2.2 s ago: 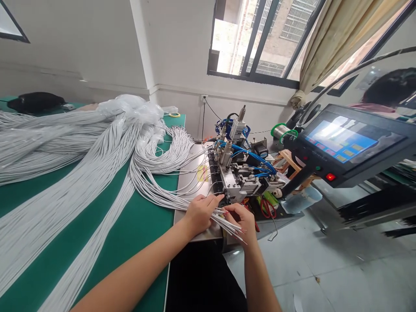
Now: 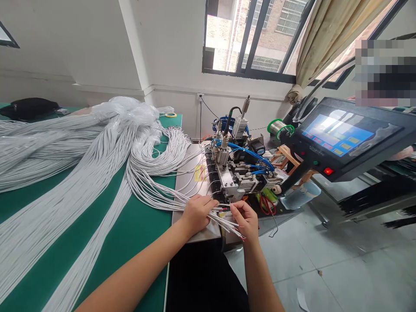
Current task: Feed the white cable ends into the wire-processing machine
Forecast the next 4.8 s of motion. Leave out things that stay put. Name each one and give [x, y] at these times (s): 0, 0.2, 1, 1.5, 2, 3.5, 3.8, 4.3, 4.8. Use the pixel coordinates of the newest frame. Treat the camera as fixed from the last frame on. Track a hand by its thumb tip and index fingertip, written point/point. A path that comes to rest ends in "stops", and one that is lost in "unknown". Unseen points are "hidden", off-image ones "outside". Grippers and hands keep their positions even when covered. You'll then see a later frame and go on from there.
single white cable: [224, 205] [224, 206] [223, 205] [225, 218] [229, 204] [216, 196] hidden hidden hidden
single white cable: hidden hidden hidden hidden hidden hidden [227, 214] [224, 209] [223, 203]
left hand: [210, 208]/[218, 204] [210, 209]/[218, 206] [210, 210]/[219, 206] [218, 226]/[222, 223] [210, 212]/[225, 204] [215, 209]/[220, 202] [218, 209]/[221, 205] [216, 215]/[222, 202] [213, 207]/[217, 201]
right hand: [231, 206]/[231, 209] [231, 206]/[231, 210] [231, 205]/[231, 209] [230, 213]/[230, 217] [234, 202]/[234, 208] [247, 214]/[247, 221] [236, 216]/[234, 216] [227, 207]/[227, 213] [230, 201]/[236, 208]

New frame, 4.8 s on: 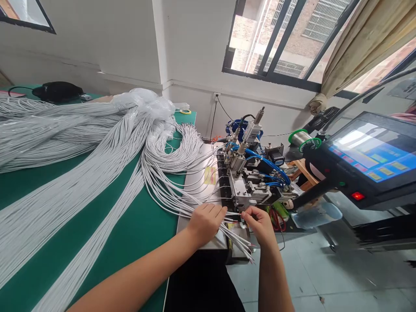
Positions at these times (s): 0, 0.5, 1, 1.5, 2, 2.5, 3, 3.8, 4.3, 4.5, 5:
single white cable: hidden hidden hidden hidden hidden hidden hidden [234, 218] [235, 216] [234, 217] [236, 210]
left hand: [222, 216]/[227, 209] [227, 220]/[228, 219] [221, 217]/[230, 213] [222, 219]/[234, 214] [222, 220]/[235, 213] [219, 222]/[229, 215] [216, 223]/[227, 214] [218, 217]/[228, 210] [218, 216]/[229, 212] [218, 217]/[228, 213] [217, 213]/[226, 208]
right hand: [242, 212]/[247, 221] [242, 211]/[239, 217] [242, 213]/[243, 220] [243, 213]/[245, 220] [242, 212]/[245, 220] [243, 212]/[244, 219] [259, 227]/[258, 235] [243, 224]/[240, 224] [244, 222]/[241, 220] [242, 225]/[239, 220] [245, 214]/[244, 214]

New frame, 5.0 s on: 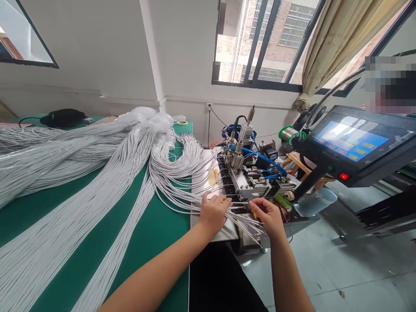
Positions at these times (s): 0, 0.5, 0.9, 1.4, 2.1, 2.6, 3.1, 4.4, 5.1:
single white cable: [240, 203] [242, 211] [242, 208] [242, 207] [242, 206] [242, 206] [242, 206] [241, 207] hidden
left hand: [224, 208]/[232, 202] [224, 213]/[234, 211] [223, 214]/[237, 209] [223, 215]/[237, 208] [225, 215]/[237, 207] [224, 215]/[237, 208] [224, 216]/[237, 208] [223, 217]/[235, 208] [226, 211]/[230, 199]
right hand: [249, 204]/[248, 205] [249, 206]/[250, 211] [249, 205]/[250, 210] [248, 205]/[249, 210] [248, 204]/[249, 211] [248, 204]/[250, 212] [248, 204]/[251, 212] [247, 205]/[250, 212] [255, 210]/[255, 218]

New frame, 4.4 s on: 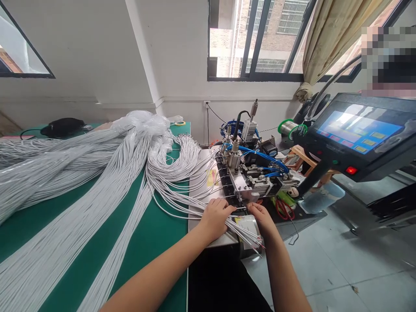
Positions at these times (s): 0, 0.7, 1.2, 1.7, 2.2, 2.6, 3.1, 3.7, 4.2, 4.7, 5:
single white cable: hidden [242, 215] [245, 228] [241, 222] [237, 205] [239, 219] [239, 212] [242, 208] stops
left hand: [223, 219]/[235, 210] [225, 214]/[229, 201] [227, 215]/[237, 204] [233, 221]/[241, 208] [227, 208]/[230, 204] [233, 222]/[233, 221] [223, 216]/[236, 212] [225, 217]/[239, 210] stops
right hand: [247, 206]/[251, 213] [255, 211]/[257, 220] [262, 230]/[258, 233] [242, 230]/[240, 229] [246, 204]/[243, 206] [247, 211]/[242, 212] [245, 210]/[240, 208] [249, 205]/[248, 211] stops

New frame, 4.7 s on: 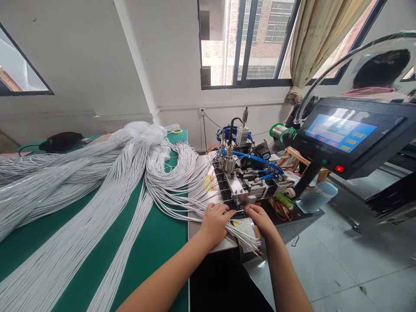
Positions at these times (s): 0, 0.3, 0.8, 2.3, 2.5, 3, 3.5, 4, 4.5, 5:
single white cable: hidden hidden hidden hidden hidden [242, 228] [237, 223] [235, 212] [241, 212] [242, 209]
left hand: [223, 224]/[236, 212] [223, 224]/[235, 212] [224, 224]/[233, 214] [224, 223]/[232, 214] [224, 221]/[232, 213] [228, 216]/[234, 210] [228, 222]/[237, 212] [227, 216]/[232, 213] [225, 219]/[237, 214] [225, 219]/[238, 211]
right hand: [245, 209]/[249, 215] [245, 210]/[249, 215] [245, 209]/[249, 215] [249, 208]/[250, 213] [255, 210]/[255, 215] [256, 222]/[254, 223] [238, 226]/[237, 225] [242, 209]/[239, 207] [246, 212]/[245, 213] [245, 208]/[247, 214]

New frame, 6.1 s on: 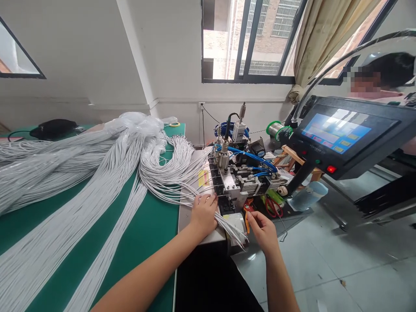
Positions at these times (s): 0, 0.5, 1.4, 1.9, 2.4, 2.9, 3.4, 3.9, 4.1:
bundle of white cables: [180, 193] [181, 199] [178, 204] [179, 200] stops
single white cable: hidden [227, 235] [234, 214] [230, 211] [232, 207] [235, 205] [230, 206] hidden hidden
left hand: [216, 211]/[222, 200] [223, 220]/[231, 213] [223, 221]/[227, 218] [221, 213]/[226, 210] [218, 213]/[229, 207] [219, 214]/[233, 205] [218, 215]/[225, 207] [217, 213]/[225, 206] [219, 214]/[226, 210]
right hand: [247, 214]/[247, 222] [233, 244]/[222, 234] [241, 214]/[239, 212] [237, 211]/[233, 210] [237, 205]/[237, 209] [236, 203]/[239, 210] [244, 209]/[245, 217] [251, 219]/[250, 225] [247, 228]/[244, 228]

